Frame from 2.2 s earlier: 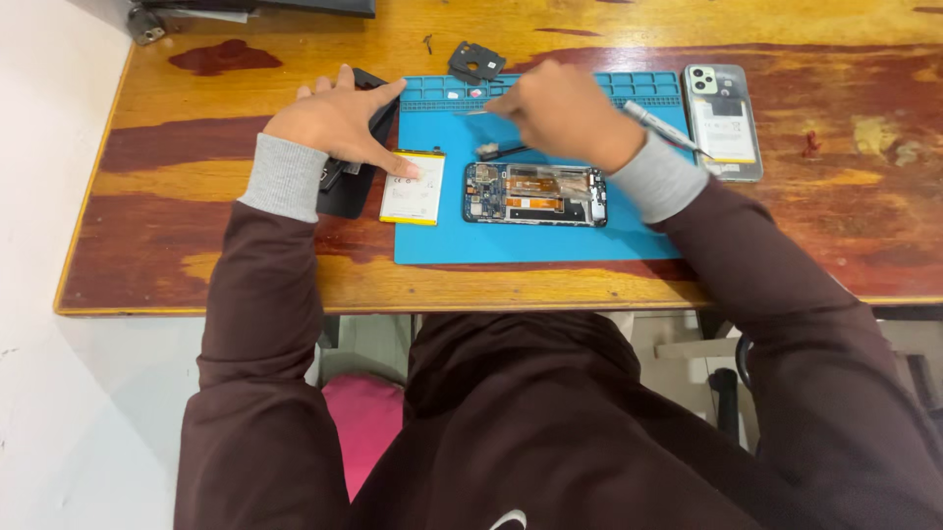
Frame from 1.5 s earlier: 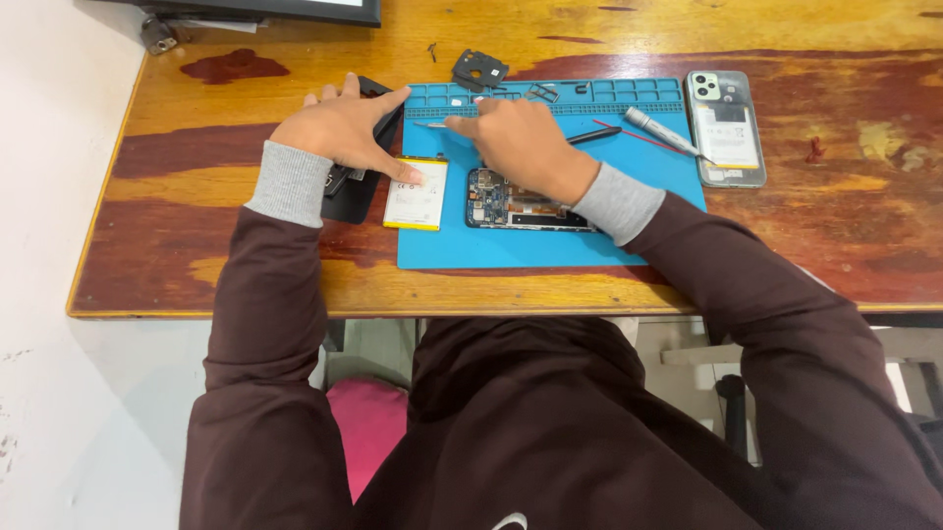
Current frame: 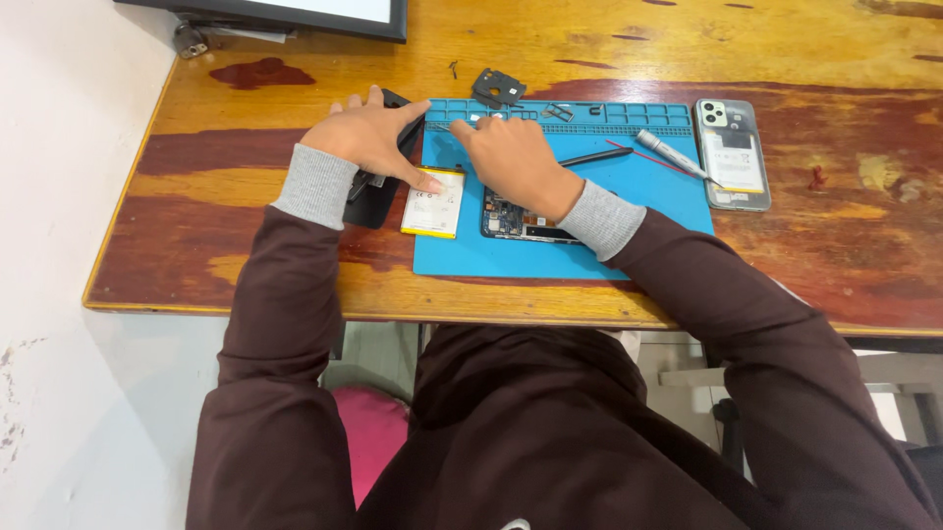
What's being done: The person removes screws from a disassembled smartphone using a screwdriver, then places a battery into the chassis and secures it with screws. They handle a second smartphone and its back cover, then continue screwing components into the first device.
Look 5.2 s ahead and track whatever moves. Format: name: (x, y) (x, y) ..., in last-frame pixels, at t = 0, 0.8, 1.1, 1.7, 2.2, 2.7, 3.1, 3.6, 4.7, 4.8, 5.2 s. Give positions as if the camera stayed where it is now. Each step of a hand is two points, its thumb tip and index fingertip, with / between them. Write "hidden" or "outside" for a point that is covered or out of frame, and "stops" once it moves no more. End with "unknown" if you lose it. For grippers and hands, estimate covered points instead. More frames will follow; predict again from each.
right hand: (476, 145)/(470, 133) (491, 130)/(460, 113) (484, 128)/(459, 115) (475, 122)/(462, 116) (476, 126)/(462, 120) (476, 127)/(460, 119) (474, 126)/(461, 119) (476, 129)/(462, 124) (473, 120)/(463, 117) stops

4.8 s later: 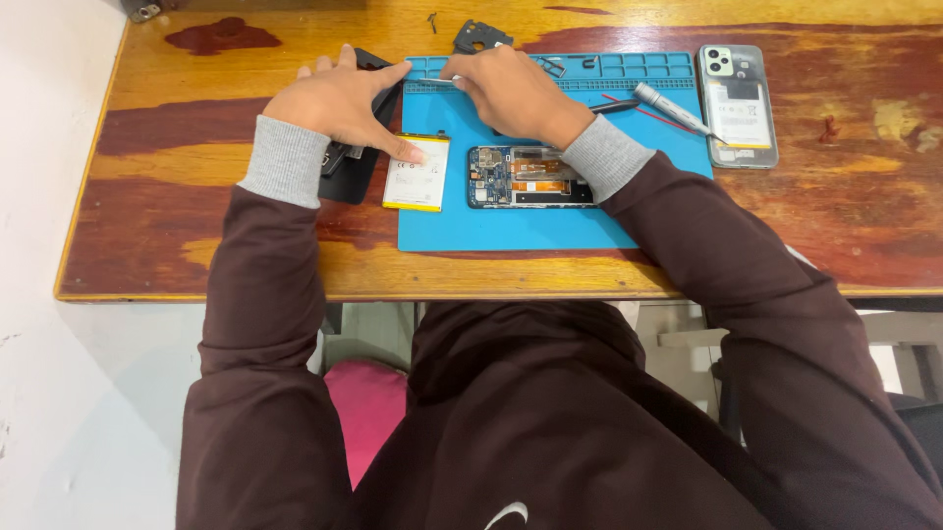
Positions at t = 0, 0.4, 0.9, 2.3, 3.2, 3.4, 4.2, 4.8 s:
thin silver metal tool: (443, 81) (444, 77) (443, 81) (441, 87) (463, 83) (440, 88) (429, 90) (431, 96)
right hand: (459, 80)/(448, 76) (460, 78)/(450, 75) (460, 81)/(450, 76) (462, 89)/(445, 81) (485, 80)/(470, 74) (476, 99)/(458, 86) (468, 100)/(452, 86) (462, 111)/(449, 98)

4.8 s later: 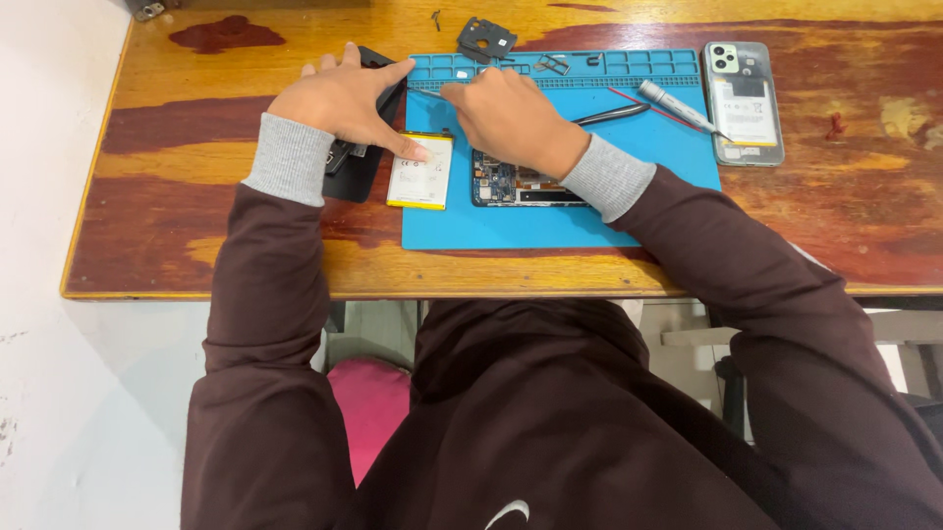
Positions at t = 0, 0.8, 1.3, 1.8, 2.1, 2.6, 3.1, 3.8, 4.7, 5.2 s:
thin silver metal tool: (435, 94) (431, 92) (437, 93) (437, 95) (438, 92) (439, 91) (433, 85) (451, 72) stops
right hand: (465, 109)/(452, 96) (466, 109)/(444, 84) (470, 111)/(452, 89) (465, 105)/(454, 92) (464, 102)/(460, 93) (458, 98)/(452, 90) (461, 93)/(445, 84) (471, 81)/(465, 71) (471, 88)/(464, 81) (467, 81)/(460, 75)

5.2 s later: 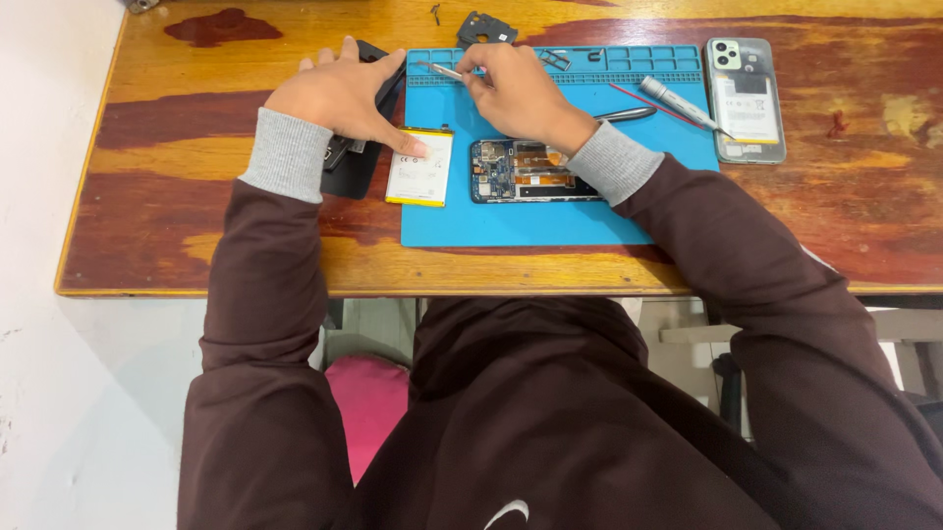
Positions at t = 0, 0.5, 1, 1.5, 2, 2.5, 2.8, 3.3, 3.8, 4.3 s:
thin silver metal tool: (452, 74) (444, 76) (444, 81) (444, 77) (450, 75) (464, 66) (454, 73) (444, 68) (433, 80) (435, 66)
right hand: (466, 77)/(459, 70) (459, 80)/(448, 73) (458, 83)/(446, 76) (457, 81)/(444, 73) (466, 82)/(455, 72) (480, 68)/(466, 62) (470, 73)/(455, 66) (471, 74)/(457, 69) (459, 84)/(447, 86) (463, 69)/(451, 63)

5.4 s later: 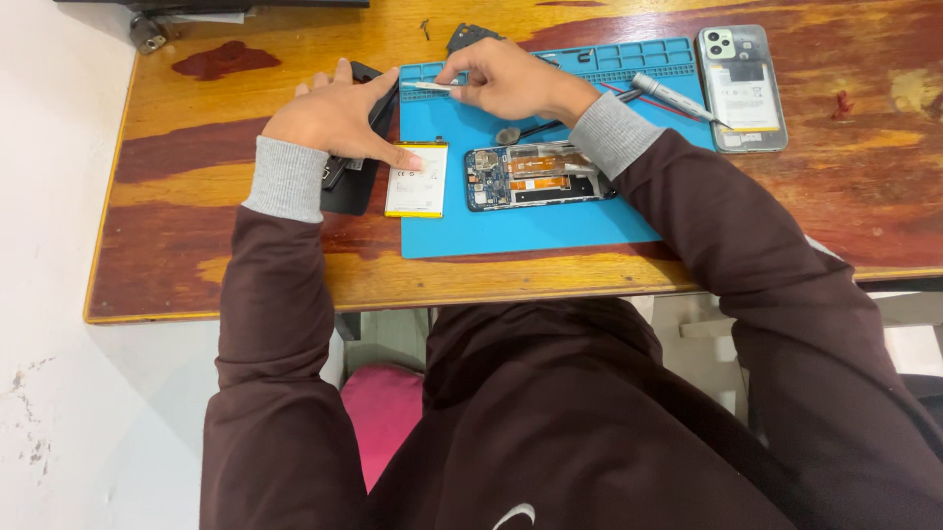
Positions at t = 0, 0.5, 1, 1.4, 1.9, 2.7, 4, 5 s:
thin silver metal tool: (441, 88) (428, 81) (439, 79) (438, 81) (465, 75) (446, 86) (439, 85) (460, 79)
right hand: (451, 96)/(439, 87) (465, 89)/(435, 77) (476, 84)/(445, 70) (479, 90)/(446, 73) (489, 72)/(464, 63) (471, 90)/(447, 85) (469, 99)/(451, 86) (478, 80)/(459, 74)

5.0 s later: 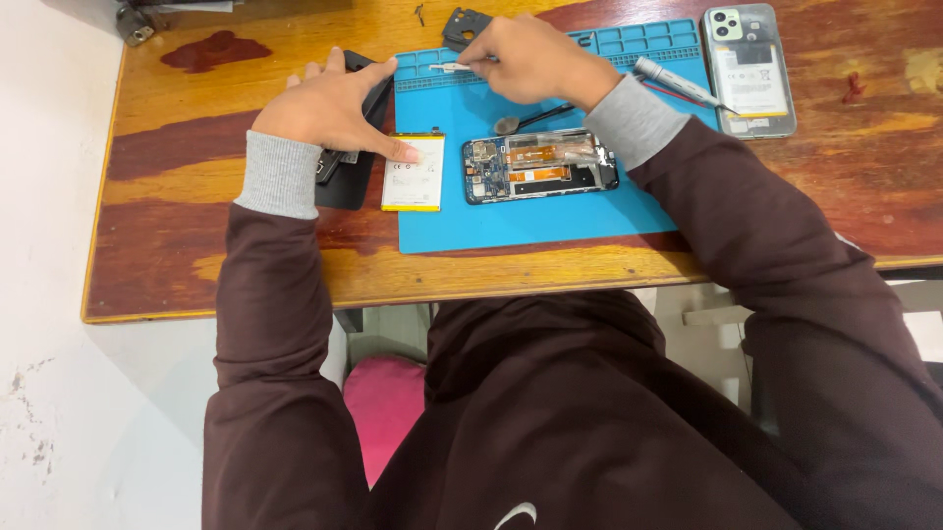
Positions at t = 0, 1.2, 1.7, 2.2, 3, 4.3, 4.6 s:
thin silver metal tool: (457, 66) (455, 67) (511, 67) (541, 79) stops
small black-handled brush: (557, 112) (557, 112) (557, 112) (570, 108) (523, 70) (562, 55) (552, 52)
left hand: (405, 173)/(392, 59) (410, 172)/(396, 59) (423, 153)/(391, 50) (493, 169)/(492, 88) (449, 112)/(411, 46) stops
right hand: (476, 66)/(456, 61) (482, 63)/(462, 61) (543, 63)/(537, 56) (582, 115)/(579, 100) (572, 78)/(525, 61) (605, 55)/(564, 43) (590, 53)/(560, 42)

